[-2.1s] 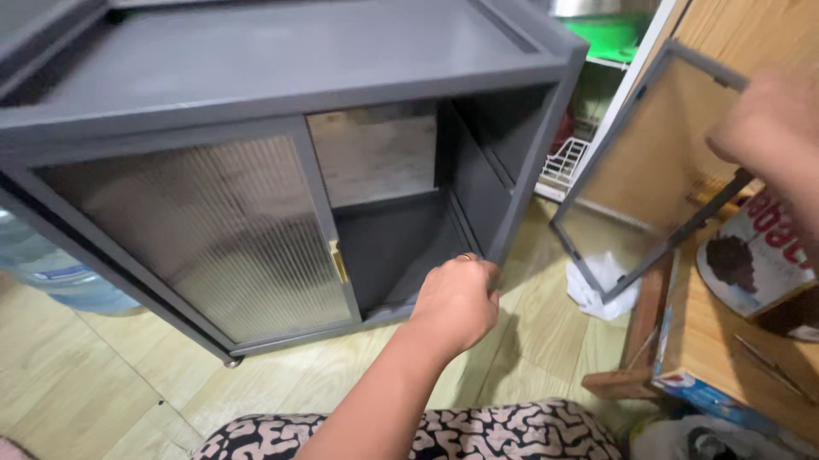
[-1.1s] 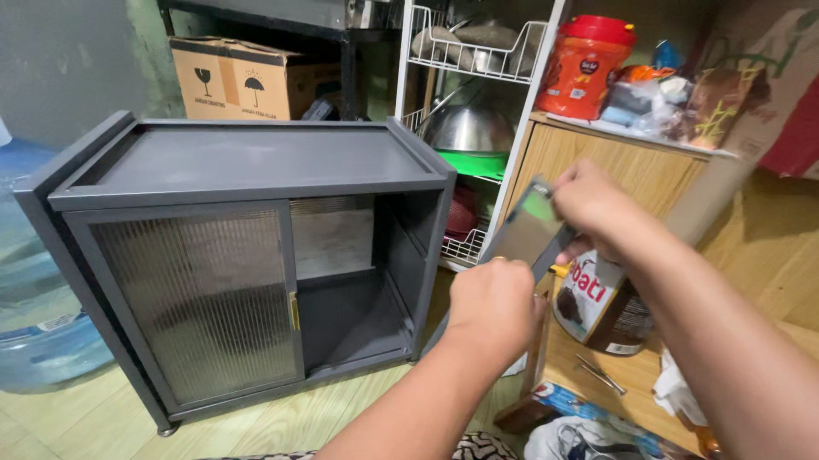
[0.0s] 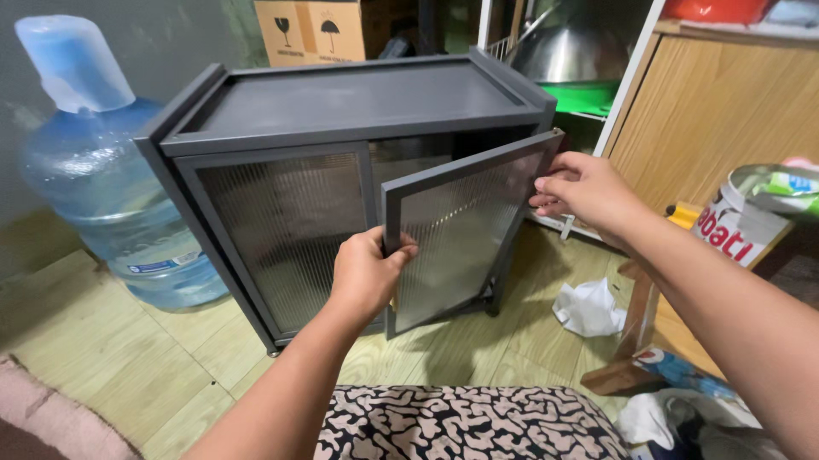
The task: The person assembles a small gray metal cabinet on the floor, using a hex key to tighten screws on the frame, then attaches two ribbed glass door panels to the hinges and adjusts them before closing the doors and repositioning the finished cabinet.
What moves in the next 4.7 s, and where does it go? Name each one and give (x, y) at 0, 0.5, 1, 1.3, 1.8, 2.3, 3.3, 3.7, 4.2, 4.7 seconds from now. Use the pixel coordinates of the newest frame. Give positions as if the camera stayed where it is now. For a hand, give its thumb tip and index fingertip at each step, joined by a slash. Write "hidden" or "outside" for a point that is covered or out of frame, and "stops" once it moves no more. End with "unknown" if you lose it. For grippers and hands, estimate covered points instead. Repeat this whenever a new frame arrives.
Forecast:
left hand: (412, 252)/(409, 250) (416, 249)/(413, 250) (418, 248)/(416, 250) (418, 245)/(416, 248) (409, 230)/(401, 233) (410, 220)/(397, 225) (415, 220)/(403, 228) (413, 223)/(401, 229) (414, 218)/(405, 225) (415, 218)/(392, 233)
right hand: (543, 182)/(538, 175) (547, 187)/(542, 181) (549, 191)/(546, 181) (548, 194)/(549, 181) (549, 147)/(553, 151) (490, 119)/(495, 108) (472, 133)/(465, 110) (472, 133)/(463, 109) (475, 130)/(467, 113) (476, 129)/(477, 112)

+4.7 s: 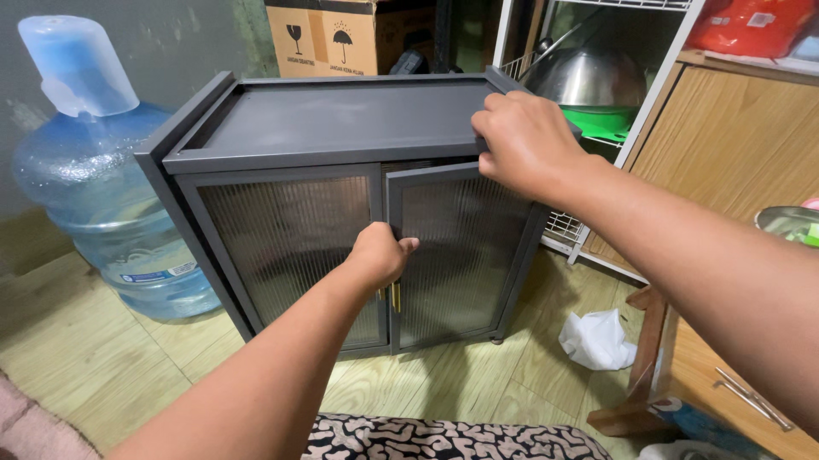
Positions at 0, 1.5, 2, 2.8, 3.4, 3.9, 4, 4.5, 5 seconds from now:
gray-framed ribbed glass door panel: (458, 258) (452, 254) (450, 251) (455, 279) stops
left hand: (417, 240)/(393, 255) (413, 227)/(387, 247) (398, 220)/(389, 249) (451, 179)/(454, 167) (472, 173)/(492, 137) (476, 181)/(498, 146) (478, 180)/(495, 147) (478, 201)/(501, 134) (483, 221)/(505, 145)
right hand: (487, 156)/(489, 139) (489, 154)/(499, 143) (505, 149)/(501, 133) (510, 192)/(513, 135) (545, 196)/(539, 146) (548, 199)/(556, 164) (546, 194)/(553, 162) (545, 174)/(546, 157) (552, 187)/(557, 171)

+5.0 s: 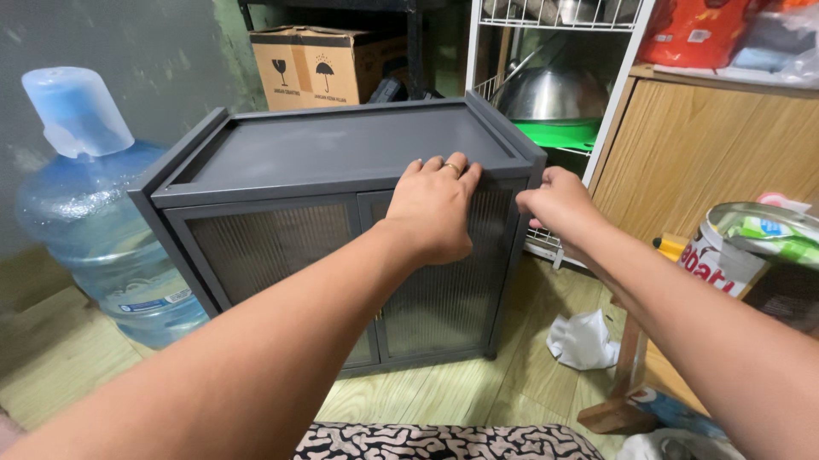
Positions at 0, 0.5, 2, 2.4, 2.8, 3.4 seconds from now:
small gray metal cabinet: (346, 226) (346, 226) (364, 251) (363, 249) (368, 251) (382, 242)
left hand: (456, 237)/(472, 167) (445, 249)/(470, 180) (237, 185)/(231, 162) (253, 174)/(242, 157) (268, 169)/(257, 153) (529, 216)/(501, 172)
right hand: (521, 202)/(525, 188) (545, 181)/(540, 206) (561, 188)/(581, 199) (556, 195)/(573, 200) (533, 192)/(558, 218) (731, 348)/(728, 353)

